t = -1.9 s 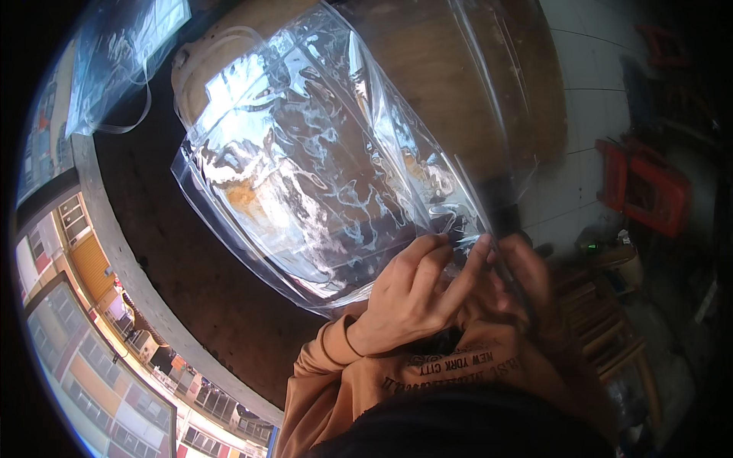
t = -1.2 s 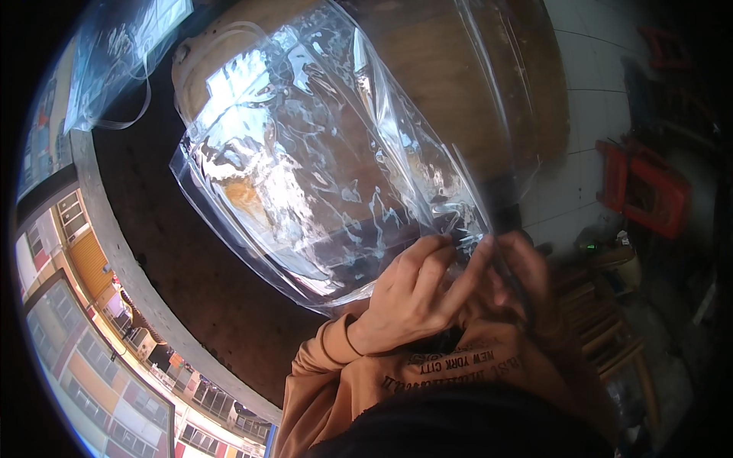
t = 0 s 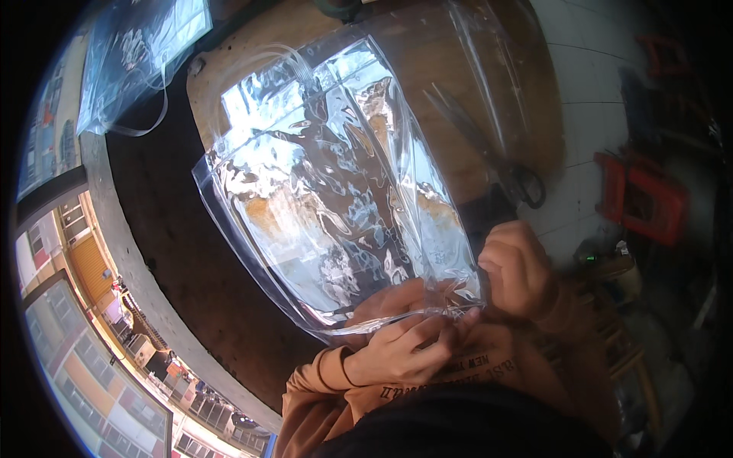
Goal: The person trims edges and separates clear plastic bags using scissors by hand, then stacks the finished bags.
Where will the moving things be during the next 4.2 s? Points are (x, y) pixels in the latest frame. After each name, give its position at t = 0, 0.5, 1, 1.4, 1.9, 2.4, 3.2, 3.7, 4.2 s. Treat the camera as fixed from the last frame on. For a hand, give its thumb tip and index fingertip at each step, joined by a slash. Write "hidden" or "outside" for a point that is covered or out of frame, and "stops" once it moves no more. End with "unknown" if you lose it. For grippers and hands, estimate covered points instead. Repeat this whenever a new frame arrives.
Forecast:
clear plastic bag with handles: (338, 200) (342, 207) (344, 210) (345, 214) (343, 228) (345, 200) (385, 207) (388, 188) (387, 191)
black-handled scissors: (495, 160) (495, 160) (495, 160) (495, 160) (495, 160) hidden hidden (502, 178) (525, 181)
thin clear plastic strip: (480, 275) (469, 111) hidden hidden hidden hidden hidden hidden hidden
left hand: (435, 318)/(472, 320) (431, 355)/(467, 346) (427, 354)/(460, 343) (428, 355)/(455, 346) (411, 363)/(444, 349) (442, 328)/(475, 314) (456, 137)/(464, 116) (437, 132)/(430, 121) (440, 129)/(436, 118)
right hand: (481, 259)/(484, 252) (481, 26)/(484, 20) (531, 131)/(548, 101) (462, 218)/(476, 203) (542, 49)/(549, 54) (461, 203)/(473, 160) (482, 167)/(474, 189) (506, 203)/(528, 165) (528, 237)/(542, 184)

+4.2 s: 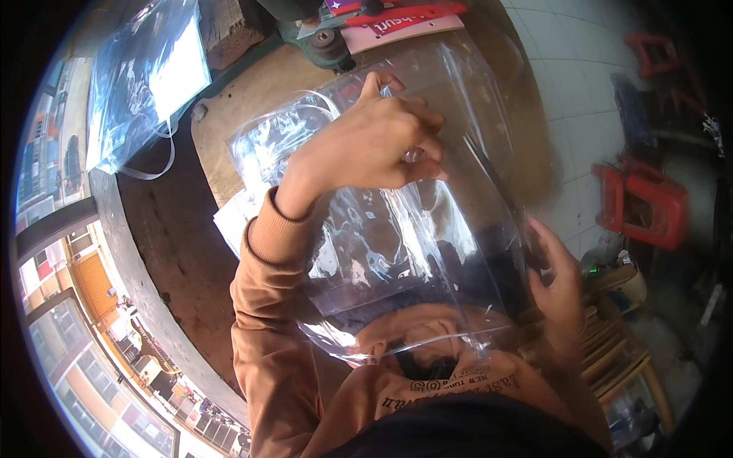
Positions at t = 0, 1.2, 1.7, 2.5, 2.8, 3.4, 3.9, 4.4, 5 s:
black-handled scissors: (515, 215) (491, 254) (499, 262) (494, 248) (494, 245) (495, 244) (494, 242) (491, 238) (494, 175)
left hand: (432, 174)/(428, 163) (419, 173)/(432, 148) (399, 106)/(396, 98) (406, 103)/(398, 101) (401, 100)/(397, 98) (398, 99)/(394, 97) (397, 99)/(391, 95) (396, 98)/(390, 95) (396, 100)/(384, 96)
right hand: (520, 267)/(532, 217) (504, 284)/(515, 262) (492, 314)/(496, 294) (483, 304)/(491, 269) (482, 304)/(490, 268) (484, 304)/(492, 261) (485, 301)/(492, 262) (484, 296)/(491, 259) (494, 225)/(513, 189)

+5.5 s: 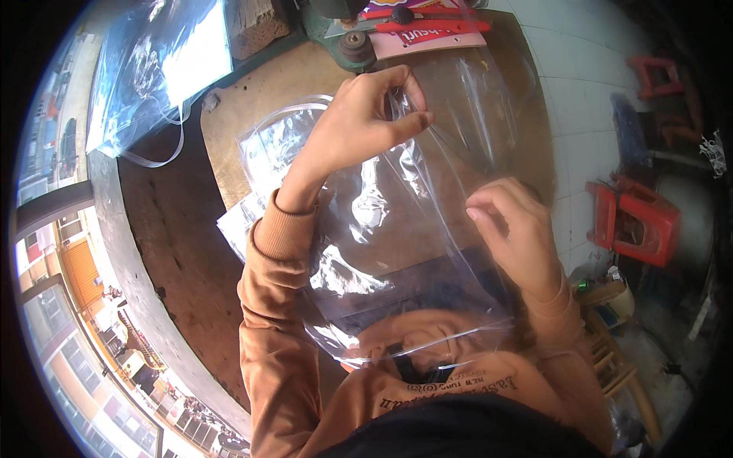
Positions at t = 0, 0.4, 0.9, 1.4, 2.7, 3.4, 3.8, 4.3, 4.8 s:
clear plastic bag with handles: (384, 235) (361, 238) (357, 234) (355, 232) (380, 255) (375, 241) (385, 257) (321, 297) (363, 279)
thin clear plastic strip: (460, 189) (454, 190) (442, 117) hidden hidden hidden hidden hidden hidden
left hand: (421, 121)/(409, 115) (451, 242)/(450, 233) (441, 253)/(439, 253) (435, 258)/(426, 262) (452, 204)/(451, 191) (415, 130)/(413, 121) (282, 179)/(290, 157) (313, 365)/(329, 349) (423, 323)/(423, 322)
right hand: (474, 210)/(480, 201) (469, 204)/(471, 202) (459, 83)/(462, 83) (602, 34)/(615, 50) (500, 271)/(491, 263) (498, 264)/(489, 258) (502, 264)/(501, 252) (376, 327)/(384, 288) (461, 342)/(462, 321)

